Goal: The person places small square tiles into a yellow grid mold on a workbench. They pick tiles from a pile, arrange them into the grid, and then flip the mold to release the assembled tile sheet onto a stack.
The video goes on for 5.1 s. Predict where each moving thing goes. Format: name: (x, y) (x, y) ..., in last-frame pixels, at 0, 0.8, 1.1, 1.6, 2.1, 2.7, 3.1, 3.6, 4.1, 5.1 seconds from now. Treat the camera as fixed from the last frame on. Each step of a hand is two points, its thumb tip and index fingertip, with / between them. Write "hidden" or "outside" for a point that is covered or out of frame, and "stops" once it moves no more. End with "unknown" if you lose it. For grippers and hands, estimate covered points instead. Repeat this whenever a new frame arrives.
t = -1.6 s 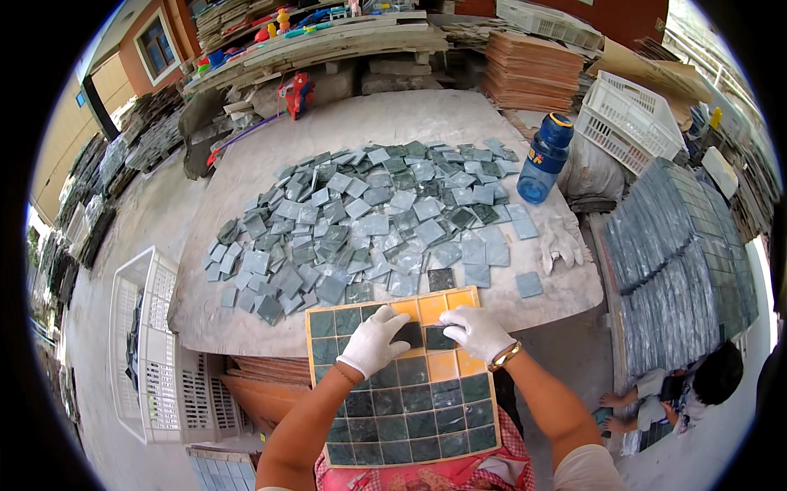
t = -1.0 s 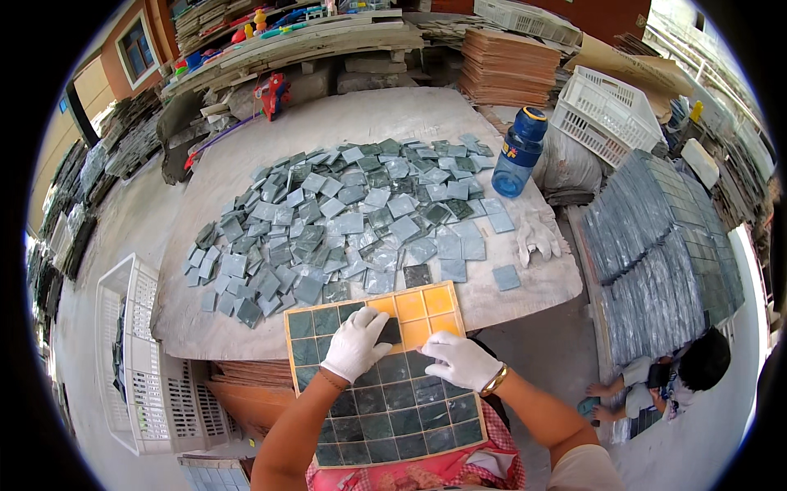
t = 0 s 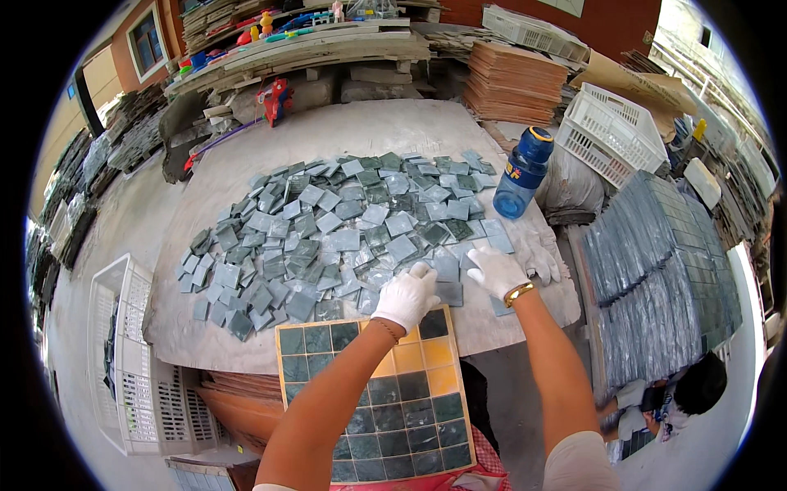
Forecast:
green square stone tile: (445, 269) (407, 346) (406, 354) stops
green square stone tile: (472, 266) (447, 369) (440, 379) stops
green square stone tile: (502, 304) (502, 304) (502, 304) (501, 301) (503, 303) (435, 351) stops
green square stone tile: (450, 293) (450, 293) (450, 293) (450, 293) (449, 290) (371, 305) (364, 365) (377, 362) stops
green square stone tile: hidden (437, 260) (437, 260) (437, 260) (437, 260) (437, 260) (437, 260) (420, 270) (409, 281) (405, 327)
left hand: (437, 303)/(433, 282) (395, 337)/(399, 336) (402, 354)/(402, 338) (410, 356)/(409, 336) (452, 305)/(442, 289) (374, 314)/(369, 300) (364, 345)/(369, 351) (384, 370)/(379, 350) (378, 390)/(377, 368) (394, 391)/(383, 365)
right hand: (473, 271)/(476, 258) (450, 364)/(443, 352) (447, 387)/(443, 371) (496, 313)/(500, 288) (513, 295)/(506, 291) (435, 355)/(435, 339) (436, 359)/(437, 341) (412, 286)/(419, 270) (414, 270)/(408, 261) (404, 228)/(417, 220)

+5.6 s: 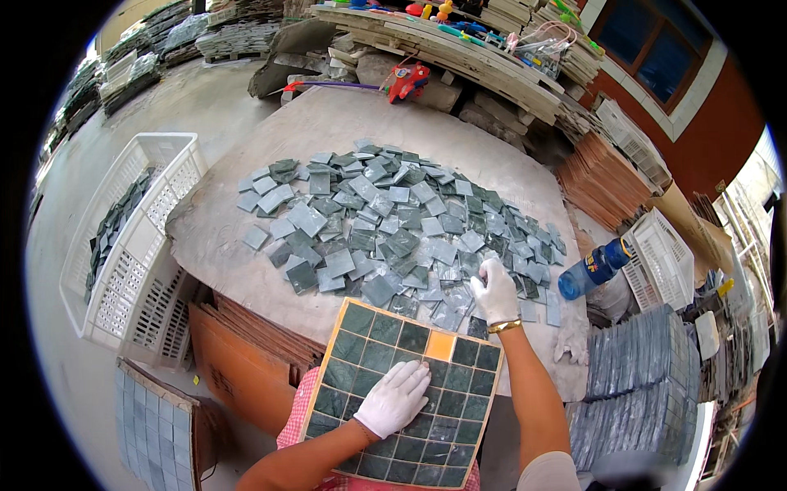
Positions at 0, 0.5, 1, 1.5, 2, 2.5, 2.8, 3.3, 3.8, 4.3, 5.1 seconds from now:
green square stone tile: (487, 263) (444, 338) (442, 345) stops
left hand: (427, 400)/(431, 376) (426, 398)/(430, 375) (387, 371)/(393, 345) (316, 381)/(312, 351) (283, 371)/(294, 358) (348, 411)/(336, 375) (431, 470)/(448, 434) (302, 405)/(288, 374) (385, 471)/(388, 436) (302, 413)/(287, 382) (269, 411)/(269, 404)
right hand: (476, 281)/(485, 275) (443, 343)/(446, 323) (424, 356)/(447, 321) (457, 359)/(488, 333) (320, 341)/(348, 304) (449, 406)/(474, 377) (475, 407)/(501, 390) (315, 455)/(319, 417) (474, 459)/(503, 439) (491, 418)/(515, 398) (292, 425)/(293, 380)

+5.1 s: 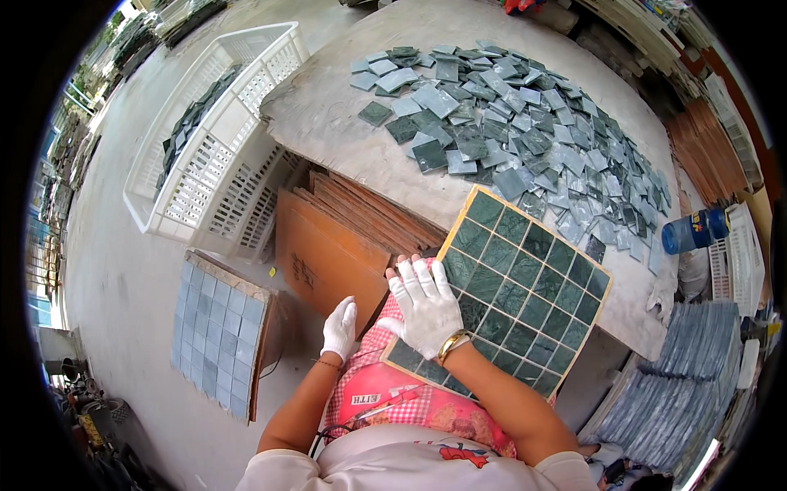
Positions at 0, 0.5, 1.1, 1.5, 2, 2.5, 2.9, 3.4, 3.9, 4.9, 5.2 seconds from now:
yellow grid mold: (507, 302) (507, 302) (507, 302) (507, 302) (507, 302) (507, 302) (507, 302) (507, 302) hidden hidden (593, 267)
orange-brown grid tray: (327, 263) (327, 263) (325, 256) (317, 263) (286, 290) (241, 265) (256, 258) (428, 120) (510, 320) (508, 308) (597, 256)
left hand: (353, 305)/(353, 298) (345, 275)/(331, 273) (401, 276)/(356, 279) (371, 292)/(350, 288) (247, 263)/(242, 244) (111, 245)/(123, 199) (58, 253)/(75, 206) (99, 140)/(157, 103) (420, 271)/(408, 276) (457, 245)/(458, 244) (476, 251)/(488, 217)
right hand: (384, 321)/(396, 270) (506, 350)/(519, 318) (530, 342)/(540, 320) (521, 337)/(534, 317) (513, 336)/(528, 315) (303, 399)/(289, 336) (421, 323)/(448, 284) (509, 279)/(507, 260) (548, 385)/(538, 386) (569, 332)/(564, 320) (635, 342)/(642, 326)

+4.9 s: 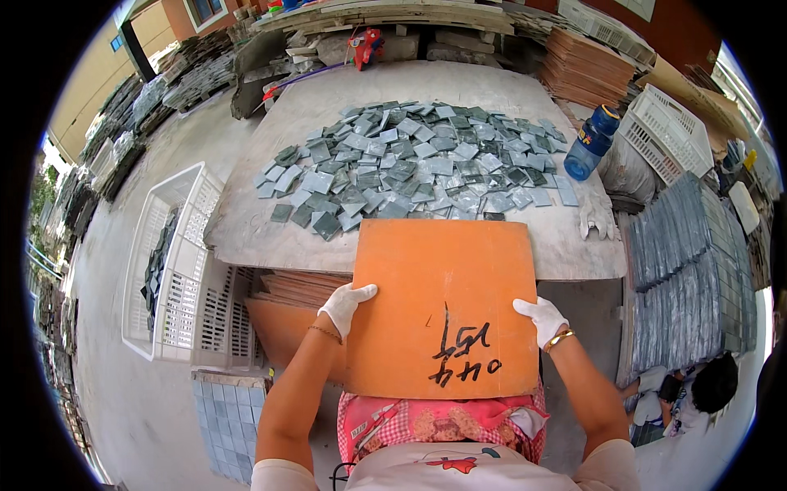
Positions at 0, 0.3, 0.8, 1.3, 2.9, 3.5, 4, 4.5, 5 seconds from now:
yellow grid mold: hidden (453, 239) (444, 306) (444, 309) (458, 160) (438, 171) stops
orange-brown grid tray: (444, 309) (453, 229) (445, 315) stops
green square stone tile: hidden hidden hidden hidden (375, 179) (388, 212) (379, 206) (408, 250) (368, 341)
left hand: (376, 283)/(381, 282) (347, 276)/(353, 250) (364, 314)/(375, 297) (387, 245)/(387, 226) (367, 191)/(350, 172) (374, 199)/(370, 205) (320, 241)/(330, 238) (307, 319)/(314, 314) (362, 337)/(375, 322)
right hand: (516, 301)/(510, 294) (563, 271)/(561, 254) (525, 297)/(530, 290) (505, 240)/(507, 232) (545, 181)/(563, 166) (497, 190)/(504, 177) (378, 218)/(391, 200) (430, 235)/(388, 249) (375, 329)/(371, 336)

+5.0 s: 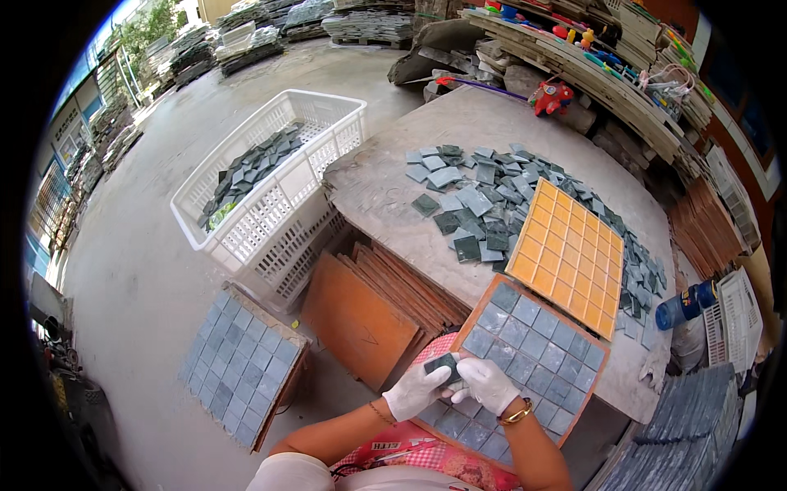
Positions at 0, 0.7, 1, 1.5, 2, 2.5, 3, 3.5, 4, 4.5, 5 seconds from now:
green square stone tile: (467, 249) (467, 249) (464, 246) (459, 332) (462, 362) stops
left hand: (443, 366)/(455, 357) (371, 250)/(381, 252) (399, 344)/(408, 345) (380, 354)/(387, 355) (392, 359)/(398, 359) (438, 385)/(443, 353) (490, 353)/(495, 314) (514, 338)/(522, 303) (484, 329)/(491, 297) (539, 338)/(548, 304) (505, 372)/(522, 337)
right hand: (459, 366)/(445, 367) (493, 338)/(494, 331) (458, 257)/(475, 247) (461, 332)/(464, 314) (458, 380)/(467, 356) (485, 374)/(489, 356) (574, 414)/(591, 403) (555, 428)/(575, 418) (502, 337)/(537, 314) (565, 351)/(591, 338) (514, 374)/(550, 348)

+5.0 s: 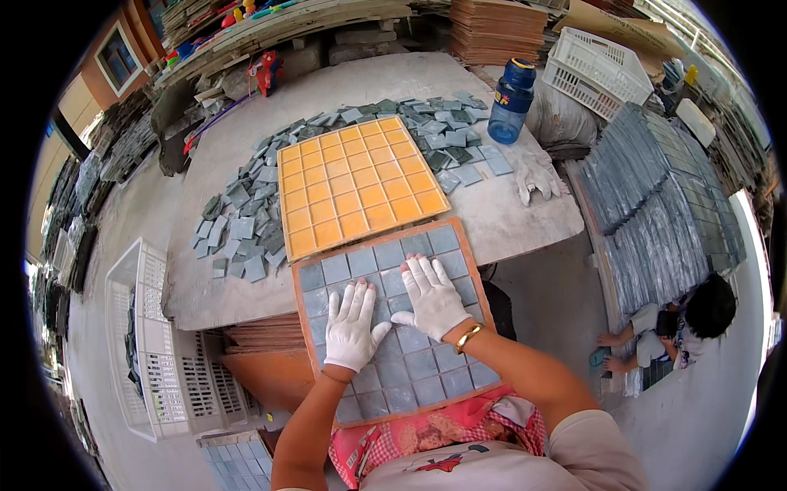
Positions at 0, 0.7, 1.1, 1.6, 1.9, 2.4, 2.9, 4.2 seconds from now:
orange-brown grid tray: (396, 323) (396, 323) (396, 323) (396, 323) (396, 323) (396, 326) (396, 325) outside
left hand: (387, 324)/(368, 287) (367, 349)/(346, 315) (357, 395)/(327, 366) (354, 403)/(321, 374) (352, 400)/(317, 372) (342, 404)/(308, 379) (331, 384)/(305, 363) outside
right hand: (397, 317)/(405, 268) (436, 284)/(442, 246) (451, 325)/(462, 278) (454, 340)/(472, 292) (474, 309)/(485, 277) (482, 346)/(485, 321) (484, 342)/(490, 334) (245, 443)/(256, 439)

